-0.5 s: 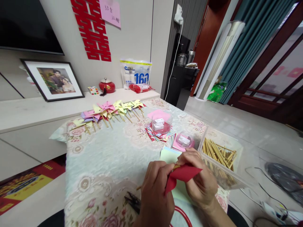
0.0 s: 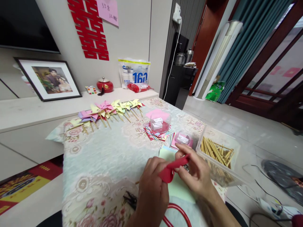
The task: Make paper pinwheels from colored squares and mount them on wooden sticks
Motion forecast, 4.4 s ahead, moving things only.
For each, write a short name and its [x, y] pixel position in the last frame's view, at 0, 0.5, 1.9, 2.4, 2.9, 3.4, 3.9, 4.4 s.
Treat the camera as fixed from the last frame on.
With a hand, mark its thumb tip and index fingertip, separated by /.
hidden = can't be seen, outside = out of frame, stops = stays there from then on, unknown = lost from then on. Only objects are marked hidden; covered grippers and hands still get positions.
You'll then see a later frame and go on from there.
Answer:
red paper pinwheel on wooden stick: [172, 168] [169, 169] [165, 166] [154, 157] [153, 156] [143, 152] [154, 142] [154, 149]
left hand: [164, 172]/[175, 171] [174, 183]/[173, 176] [171, 165]/[167, 167] [159, 157]/[155, 156] [160, 158]/[156, 152] [148, 153]/[143, 152] [145, 152]/[130, 141] [150, 157]/[149, 154]
right hand: [177, 165]/[176, 146] [174, 166]/[170, 147] [175, 159]/[167, 157] [167, 163]/[166, 156] [164, 165]/[160, 156] [154, 180]/[158, 182] [165, 165]/[169, 175] [173, 164]/[176, 174]

